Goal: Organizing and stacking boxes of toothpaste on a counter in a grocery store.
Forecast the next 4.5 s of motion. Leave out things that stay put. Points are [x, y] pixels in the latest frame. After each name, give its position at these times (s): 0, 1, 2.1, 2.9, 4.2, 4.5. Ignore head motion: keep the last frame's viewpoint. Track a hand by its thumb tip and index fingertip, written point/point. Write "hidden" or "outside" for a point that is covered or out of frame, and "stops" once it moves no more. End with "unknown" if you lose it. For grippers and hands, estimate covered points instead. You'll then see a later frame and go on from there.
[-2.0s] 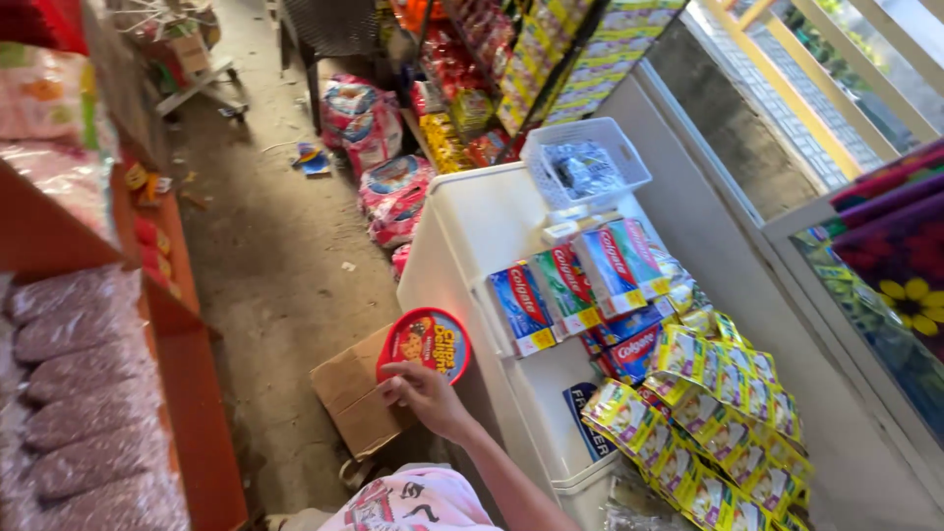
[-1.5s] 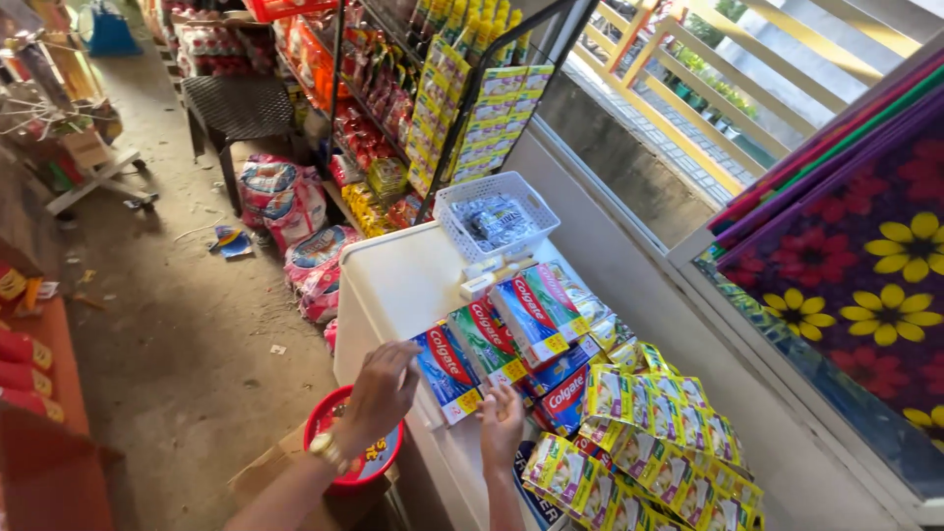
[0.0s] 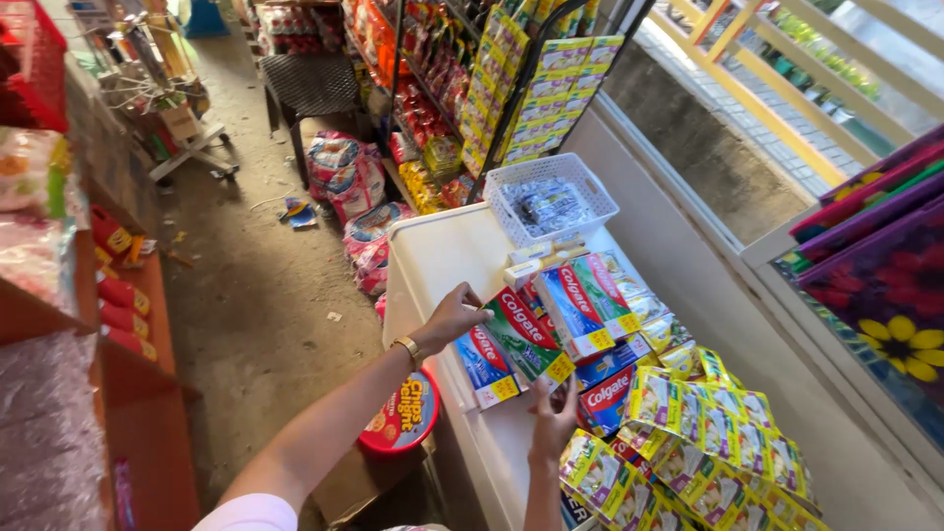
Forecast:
green Colgate toothpaste box: [527, 339] outside hidden hidden outside outside
left hand: [491, 315]/[478, 305] outside unknown
right hand: [543, 380]/[563, 367] outside/[89, 440] outside outside outside outside

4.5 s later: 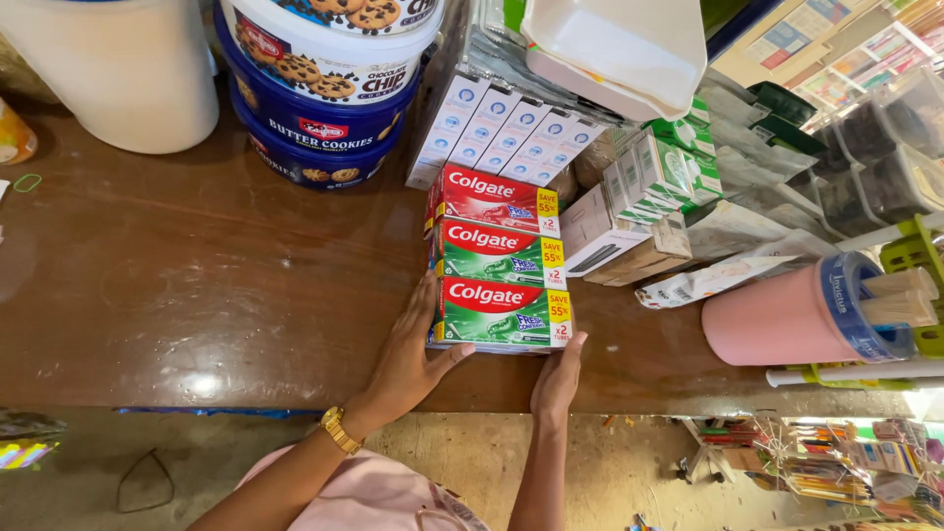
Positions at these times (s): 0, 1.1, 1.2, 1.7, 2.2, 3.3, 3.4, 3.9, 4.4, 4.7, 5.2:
green Colgate toothpaste box: [501, 314] [494, 314] [494, 314] [491, 314] [491, 316] [483, 332] stops
left hand: [472, 347]/[431, 274] [438, 261]/[424, 234] [437, 260]/[424, 232] [432, 259]/[419, 231] [433, 234]/[415, 214] [415, 254]/[411, 228] [412, 255]/[408, 228] [391, 254]/[400, 247] unknown
right hand: [582, 331]/[562, 302] [585, 296]/[547, 268] [585, 297]/[546, 268] [584, 296]/[539, 271] [573, 272]/[538, 255] [559, 328]/[526, 309] [548, 347]/[523, 329] [525, 496]/[554, 471] outside outside outside

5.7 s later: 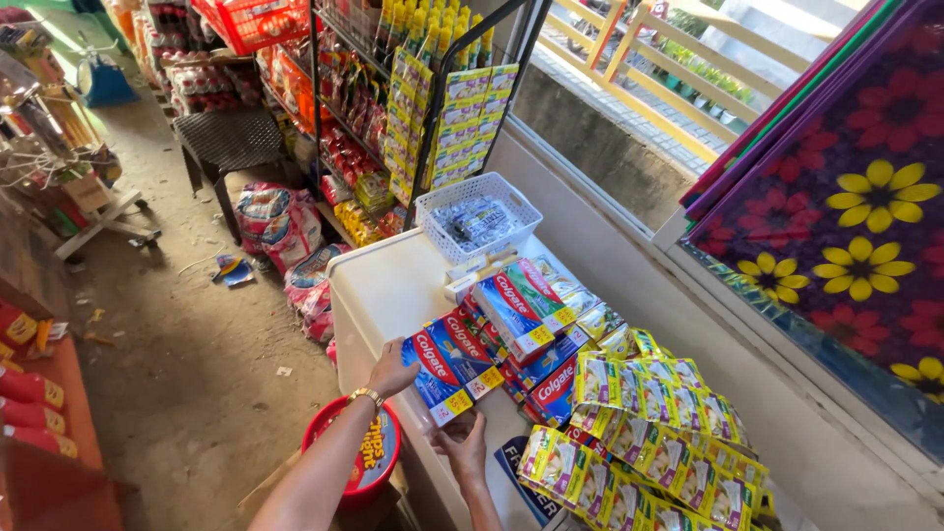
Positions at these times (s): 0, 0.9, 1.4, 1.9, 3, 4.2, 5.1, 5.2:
blue Colgate Fresh toothpaste box: [437, 373] [429, 386] [373, 431] outside hidden hidden hidden hidden
left hand: [417, 363]/[399, 337] [414, 381]/[388, 350] [307, 435]/[307, 427] outside unknown
right hand: [434, 429]/[467, 405] [445, 414]/[461, 411] [420, 430]/[425, 416] outside/[133, 526] unknown

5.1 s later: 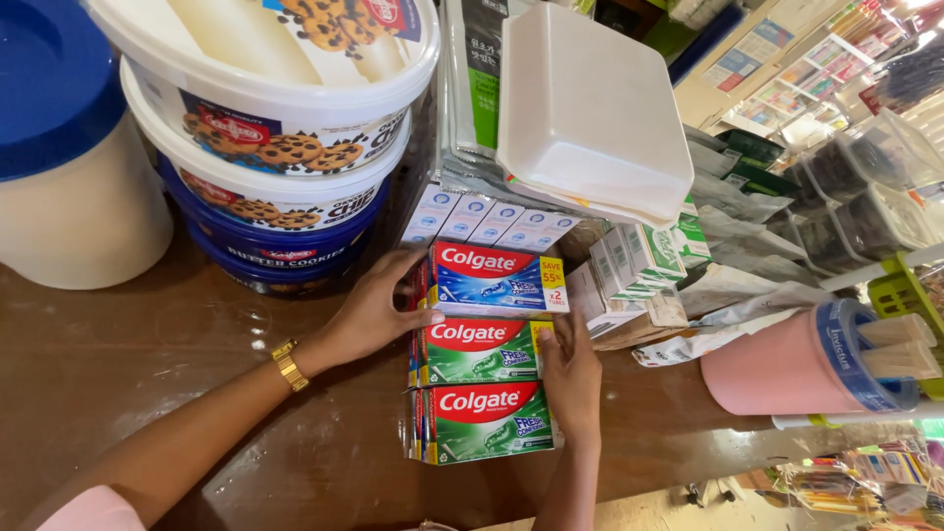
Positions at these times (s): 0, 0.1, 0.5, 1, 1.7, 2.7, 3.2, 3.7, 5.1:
left hand: [439, 316]/[427, 242] [436, 316]/[426, 248] [452, 379]/[434, 293] [428, 441]/[452, 389] [425, 418]/[444, 391] unknown
right hand: [545, 331]/[570, 303] [546, 332]/[560, 306] [589, 373]/[584, 348] [615, 372]/[593, 358] [582, 404]/[562, 376] [575, 440]/[568, 409] outside outside outside

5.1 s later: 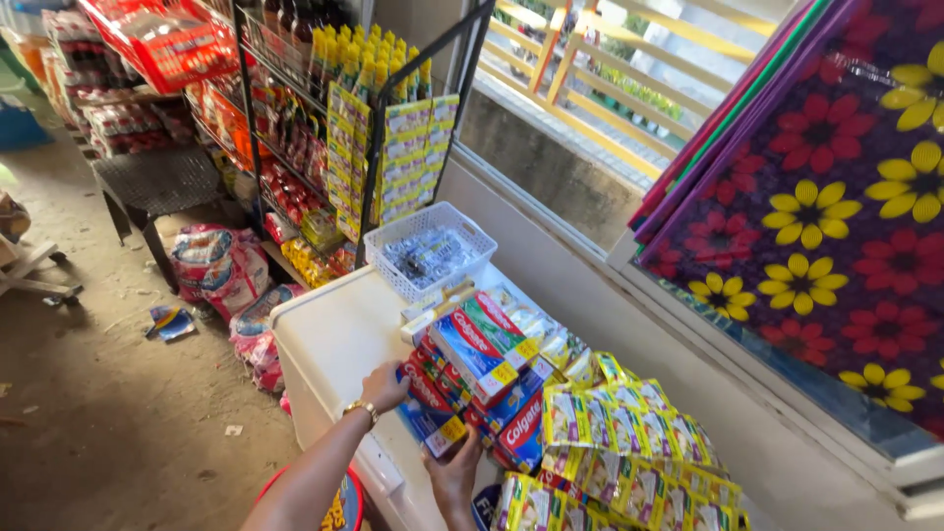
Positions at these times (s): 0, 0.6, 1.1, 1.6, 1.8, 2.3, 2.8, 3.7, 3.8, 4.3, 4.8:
dark blue Colgate Cavity Protection toothpaste box: [431, 410] [358, 480] outside hidden hidden hidden hidden hidden hidden hidden hidden
left hand: [409, 377]/[404, 369] [322, 434]/[315, 424] outside unknown
right hand: [422, 454]/[469, 423] outside/[414, 478] outside unknown

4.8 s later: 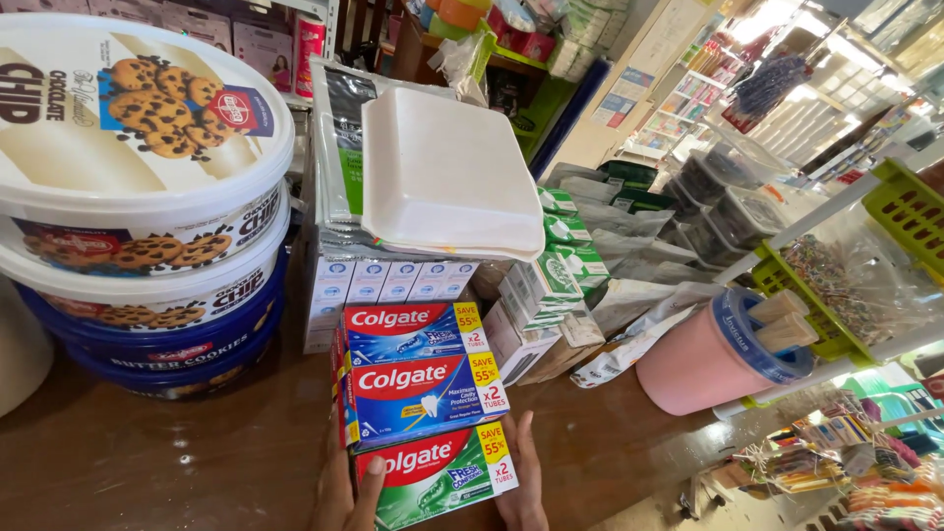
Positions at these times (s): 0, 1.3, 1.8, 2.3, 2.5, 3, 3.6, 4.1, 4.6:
left hand: [375, 452]/[335, 403] [395, 460]/[341, 402] [390, 457]/[340, 401] [388, 456]/[353, 404] [395, 454]/[357, 401] [368, 450]/[332, 402] outside/[689, 527] outside outside
right hand: [530, 415]/[481, 400] [523, 414]/[482, 395] [522, 412]/[480, 394] [532, 427]/[495, 406] [525, 433]/[490, 418] [563, 486]/[525, 453] outside outside outside

